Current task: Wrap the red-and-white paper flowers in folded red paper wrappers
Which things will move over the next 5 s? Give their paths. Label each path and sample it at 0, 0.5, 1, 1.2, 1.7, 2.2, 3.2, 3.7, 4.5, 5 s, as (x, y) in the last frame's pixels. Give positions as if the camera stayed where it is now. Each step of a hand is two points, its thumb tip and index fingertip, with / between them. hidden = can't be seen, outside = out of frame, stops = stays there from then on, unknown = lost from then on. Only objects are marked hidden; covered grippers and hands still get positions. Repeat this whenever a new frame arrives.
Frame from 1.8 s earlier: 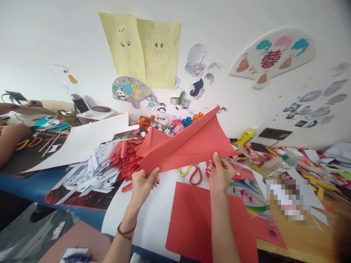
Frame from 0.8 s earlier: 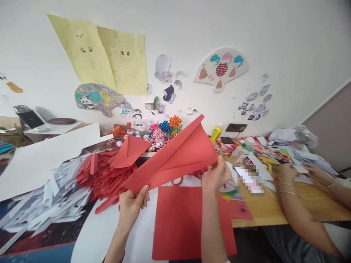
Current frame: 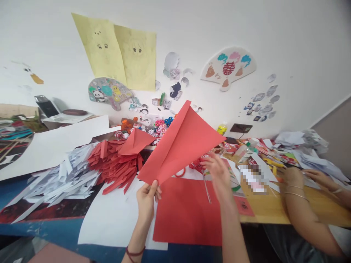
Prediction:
folded red paper wrapper: (181, 145) (180, 138) (167, 127) (172, 126) (177, 131) (176, 129) (165, 162) (137, 138) (145, 150) (145, 150)
left hand: (157, 181)/(159, 192) (158, 171)/(149, 157) (165, 148)/(165, 146) (167, 145)/(166, 146) (171, 151)/(170, 153) (166, 151)/(164, 146) (164, 167)/(161, 160) (132, 140)/(125, 131) (191, 233)/(194, 216) (186, 242)/(189, 216)
right hand: (213, 163)/(211, 156) (183, 158)/(183, 163) (171, 151)/(171, 147) (166, 152)/(168, 154) (166, 158)/(169, 161) unknown

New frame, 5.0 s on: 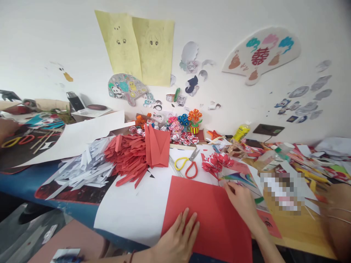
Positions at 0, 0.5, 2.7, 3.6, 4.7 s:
red paper sheet: (206, 216) (206, 216) (198, 220) (193, 205) (143, 153)
left hand: (195, 250)/(200, 223) (188, 250)/(193, 231) unknown
right hand: (225, 183)/(226, 191) (225, 183)/(227, 192) (237, 197)/(233, 192) (213, 237)/(209, 224) (195, 200)/(202, 172)

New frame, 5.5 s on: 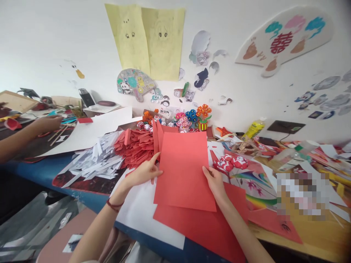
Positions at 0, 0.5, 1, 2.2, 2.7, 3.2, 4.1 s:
red paper sheet: (184, 171) (185, 176) (189, 172) (191, 172) stops
left hand: (163, 170)/(162, 152) (172, 173)/(174, 160) (183, 174)/(187, 168) (182, 161)/(179, 151) (179, 157)/(176, 149) stops

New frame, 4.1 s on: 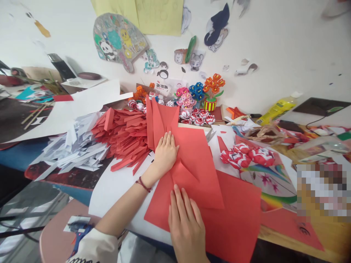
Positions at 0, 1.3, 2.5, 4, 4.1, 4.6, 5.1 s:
red paper sheet: (195, 167) (190, 165) stops
left hand: (177, 146)/(174, 135) (179, 146)/(176, 134) (178, 145)/(174, 134) (178, 158)/(178, 145) (177, 158)/(178, 145) (177, 160)/(178, 146) (178, 172)/(179, 154)
right hand: (176, 208)/(172, 190) (182, 185)/(187, 167) (182, 211)/(164, 194) (188, 189)/(185, 173) (184, 185)/(181, 171) (195, 190)/(178, 179) (193, 194)/(176, 182)

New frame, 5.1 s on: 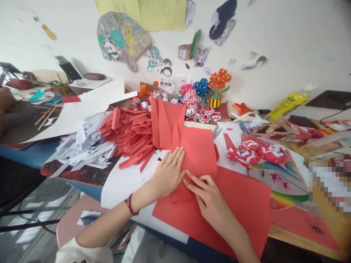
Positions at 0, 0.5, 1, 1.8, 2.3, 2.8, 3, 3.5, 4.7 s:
red paper sheet: (195, 164) (194, 161) (194, 164) (194, 165) (194, 164) (193, 166) (194, 165) (188, 161) (186, 157)
left hand: (185, 169)/(185, 152) (183, 195)/(185, 172) (182, 153)/(176, 140) (183, 139)/(176, 129) (177, 210)/(176, 187) (177, 170)/(180, 156) (179, 166)/(181, 152) (177, 166)/(181, 152) (184, 184)/(178, 185)
right hand: (200, 191)/(183, 179) (198, 182)/(183, 173) (193, 187)/(184, 177) (194, 187)/(184, 177) (194, 187)/(184, 177) (214, 185)/(221, 187) (210, 180)/(218, 192) (198, 174)/(202, 182) (191, 176)/(190, 160)

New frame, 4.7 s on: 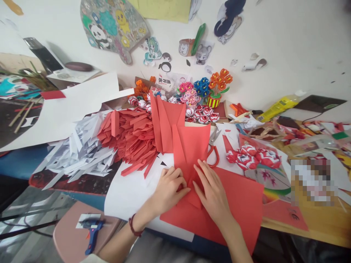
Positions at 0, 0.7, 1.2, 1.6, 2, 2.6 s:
left hand: (190, 188)/(184, 190) (188, 187)/(184, 190) (188, 187)/(184, 190) (187, 187)/(184, 189) (188, 188)/(184, 189) (175, 171)/(170, 177)
right hand: (197, 181)/(195, 166) (193, 149)/(198, 138) (194, 139)/(200, 130) (194, 155)/(199, 141) (193, 194)/(193, 174) (203, 186)/(208, 182)

